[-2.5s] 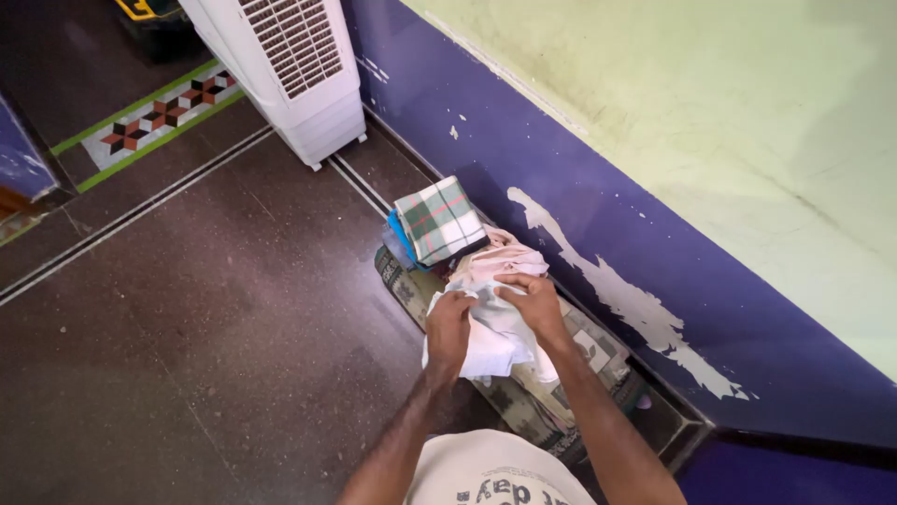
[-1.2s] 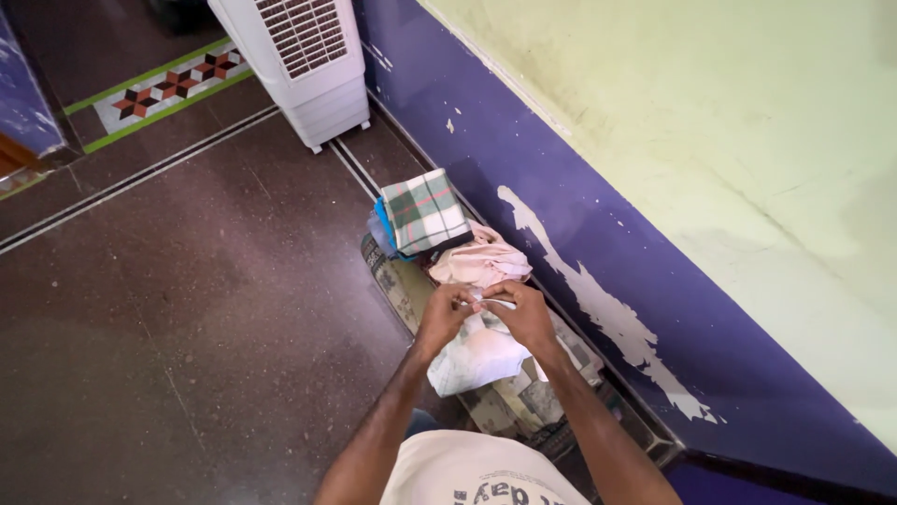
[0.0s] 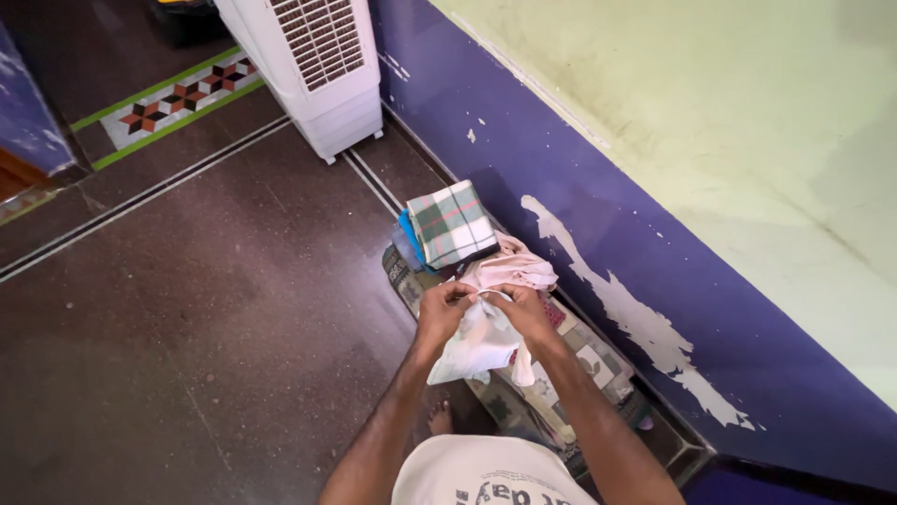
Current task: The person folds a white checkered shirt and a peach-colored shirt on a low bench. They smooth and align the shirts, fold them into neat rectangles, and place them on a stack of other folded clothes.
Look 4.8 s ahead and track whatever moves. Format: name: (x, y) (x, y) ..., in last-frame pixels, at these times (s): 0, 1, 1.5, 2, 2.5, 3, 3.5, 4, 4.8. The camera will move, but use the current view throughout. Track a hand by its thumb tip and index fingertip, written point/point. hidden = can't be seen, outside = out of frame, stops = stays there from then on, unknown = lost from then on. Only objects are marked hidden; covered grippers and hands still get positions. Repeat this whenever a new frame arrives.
left hand: (476, 297)/(476, 294) (469, 296)/(463, 291) (462, 294)/(462, 283) (459, 294)/(459, 286) (459, 297)/(456, 290) (462, 297)/(459, 288) (457, 293)/(456, 288) (462, 296)/(459, 291) (460, 300)/(443, 293)
right hand: (485, 296)/(481, 299) (479, 298)/(474, 291) (477, 294)/(472, 290) (468, 297)/(465, 288) (469, 296)/(465, 286) (470, 296)/(463, 293) (465, 298)/(463, 292) (473, 295)/(469, 297) (465, 301)/(468, 292)

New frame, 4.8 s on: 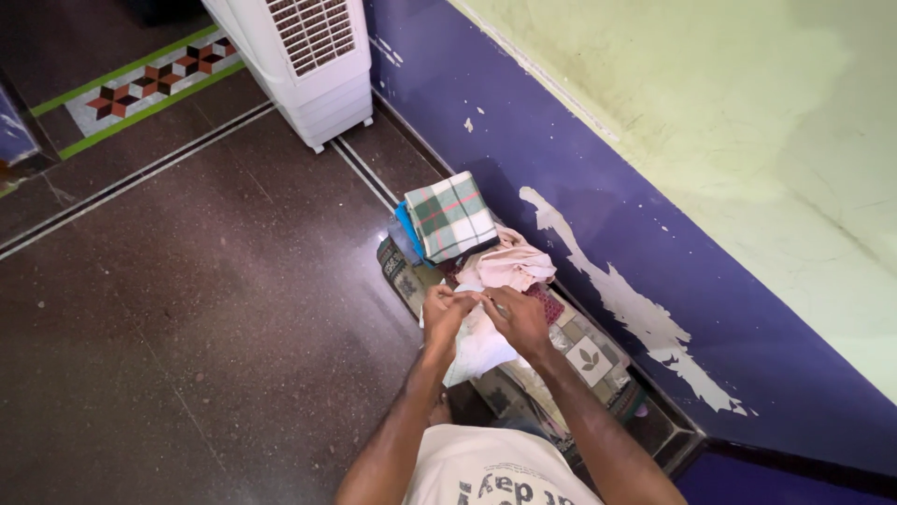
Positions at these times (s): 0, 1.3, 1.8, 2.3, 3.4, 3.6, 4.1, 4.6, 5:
white checkered shirt: (479, 341) (478, 341) (484, 344) (477, 332) (477, 321) (477, 321) (475, 330) stops
left hand: (473, 297)/(454, 290) (469, 312)/(475, 311) (467, 311)/(458, 311) (417, 285)/(421, 279) (424, 284)/(428, 279) (444, 293)/(448, 281) (472, 297)/(467, 285) (476, 292)/(477, 285) (478, 296)/(476, 276)
right hand: (483, 300)/(485, 291) (488, 316)/(483, 301) (496, 306)/(500, 296) (509, 302)/(517, 293) (498, 283)/(493, 275) (494, 284)/(491, 277) (485, 295)/(483, 285) stops

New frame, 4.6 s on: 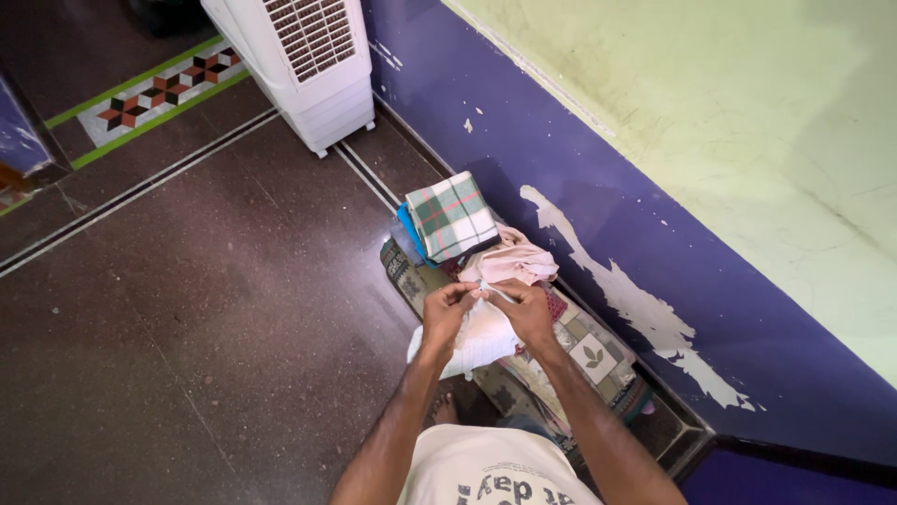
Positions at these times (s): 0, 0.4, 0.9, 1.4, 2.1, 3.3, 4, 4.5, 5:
white checkered shirt: (479, 334) (481, 333) (484, 337) (485, 337) (474, 310) (498, 335) (495, 345) (493, 339) (485, 332)
left hand: (478, 293)/(478, 287) (479, 297)/(477, 277) (481, 292)/(479, 289) (478, 286)/(478, 277) (452, 274)/(460, 259) (488, 303)/(486, 307) (492, 312)/(487, 307) (486, 309)/(486, 301) (487, 308)/(482, 285)
right hand: (484, 296)/(484, 287) (486, 299)/(486, 288) (489, 295)/(488, 288) (487, 294)/(487, 283) (522, 274)/(516, 262) (521, 297)/(530, 289) (491, 319)/(492, 314) (505, 300)/(498, 301) (493, 310)/(493, 299)

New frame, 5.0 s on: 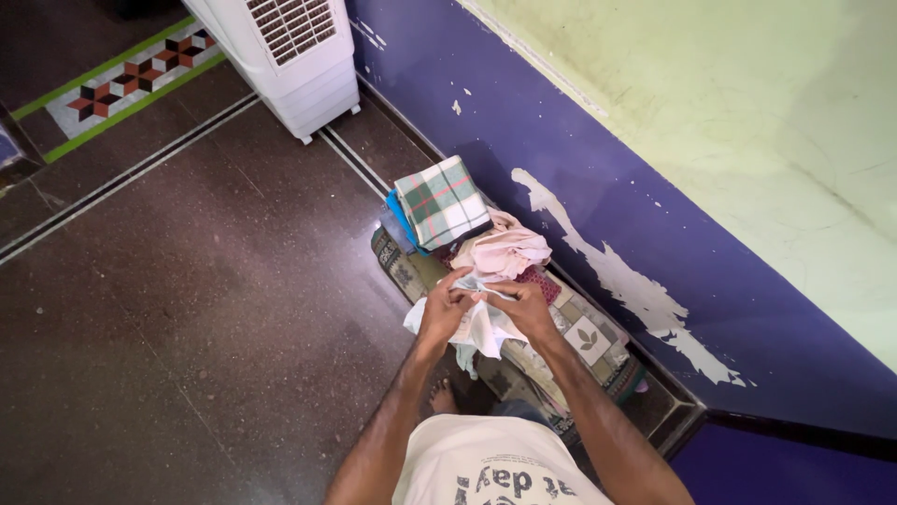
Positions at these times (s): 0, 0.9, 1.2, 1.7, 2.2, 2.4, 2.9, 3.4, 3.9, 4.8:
white checkered shirt: (478, 321) (480, 327) (474, 328) (472, 329) (482, 335) (481, 327) (483, 322) (481, 333) (482, 317) (514, 307)
left hand: (479, 296)/(474, 273) (473, 288)/(470, 287) (470, 290)/(475, 293) (472, 296)/(480, 298) (480, 295)/(478, 292) (478, 290)/(482, 293) (480, 285)/(480, 287) (484, 290)/(486, 295) (480, 277)/(477, 270) (453, 261)/(448, 256)
right hand: (485, 299)/(485, 287) (481, 294)/(482, 284) (482, 297)/(482, 287) (483, 307)/(479, 296) (487, 304)/(482, 292) (489, 300)/(482, 288) (498, 289)/(495, 279) (497, 293)/(493, 282) (493, 281)/(492, 267) (560, 287)/(560, 281)

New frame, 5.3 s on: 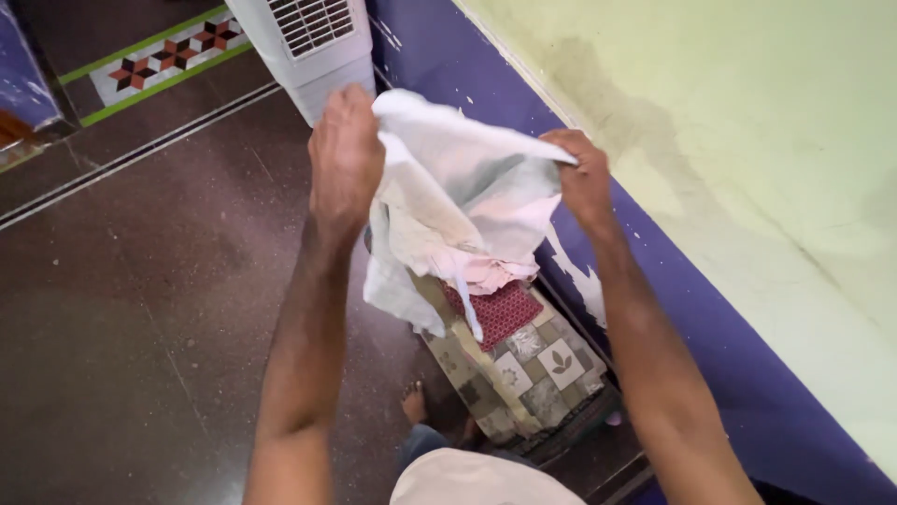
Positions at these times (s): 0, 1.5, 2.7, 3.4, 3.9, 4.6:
white checkered shirt: (455, 196) (441, 246) (447, 270) (456, 283) (480, 315) (465, 325)
left hand: (361, 120)/(361, 112) (472, 340)/(479, 329) (417, 339)/(413, 341) (439, 349)/(436, 340) (459, 380)/(449, 374) (478, 415)/(477, 407)
right hand: (551, 166)/(538, 147) (556, 322)/(548, 311) (565, 327)/(563, 316) (591, 339)/(584, 332) (608, 373)/(603, 365) (546, 383)/(541, 365)

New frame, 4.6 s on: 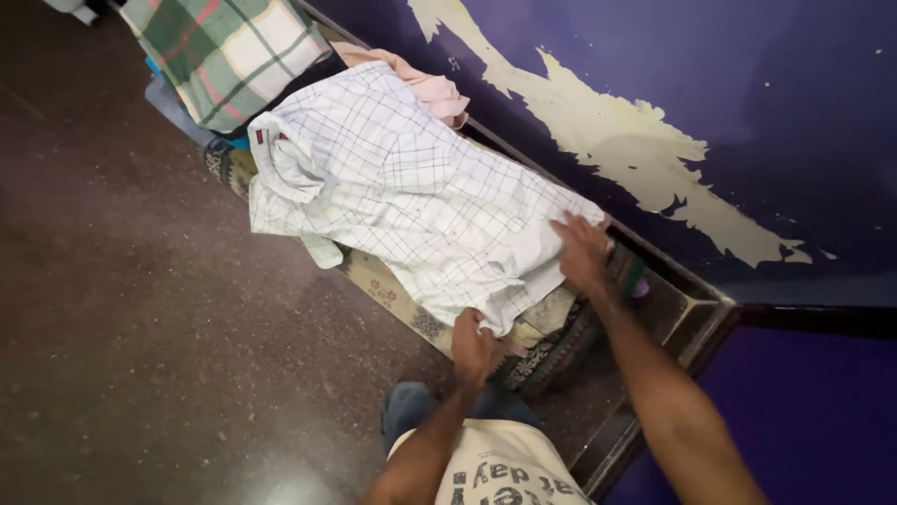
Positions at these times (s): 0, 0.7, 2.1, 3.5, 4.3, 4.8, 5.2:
white checkered shirt: (421, 203) (429, 205) (456, 224) (426, 165) (403, 171) (467, 213) (467, 197)
left hand: (484, 328)/(479, 317) (474, 376)/(471, 373) (335, 217)/(300, 204) (211, 136)/(217, 154) (434, 270)/(422, 265) (518, 317)/(525, 318) (442, 285)/(449, 292)
right hand: (570, 246)/(555, 222) (557, 281)/(554, 262) (435, 118)/(436, 109) outside (549, 211)/(560, 208) (616, 230)/(630, 238) (529, 254)/(532, 238)

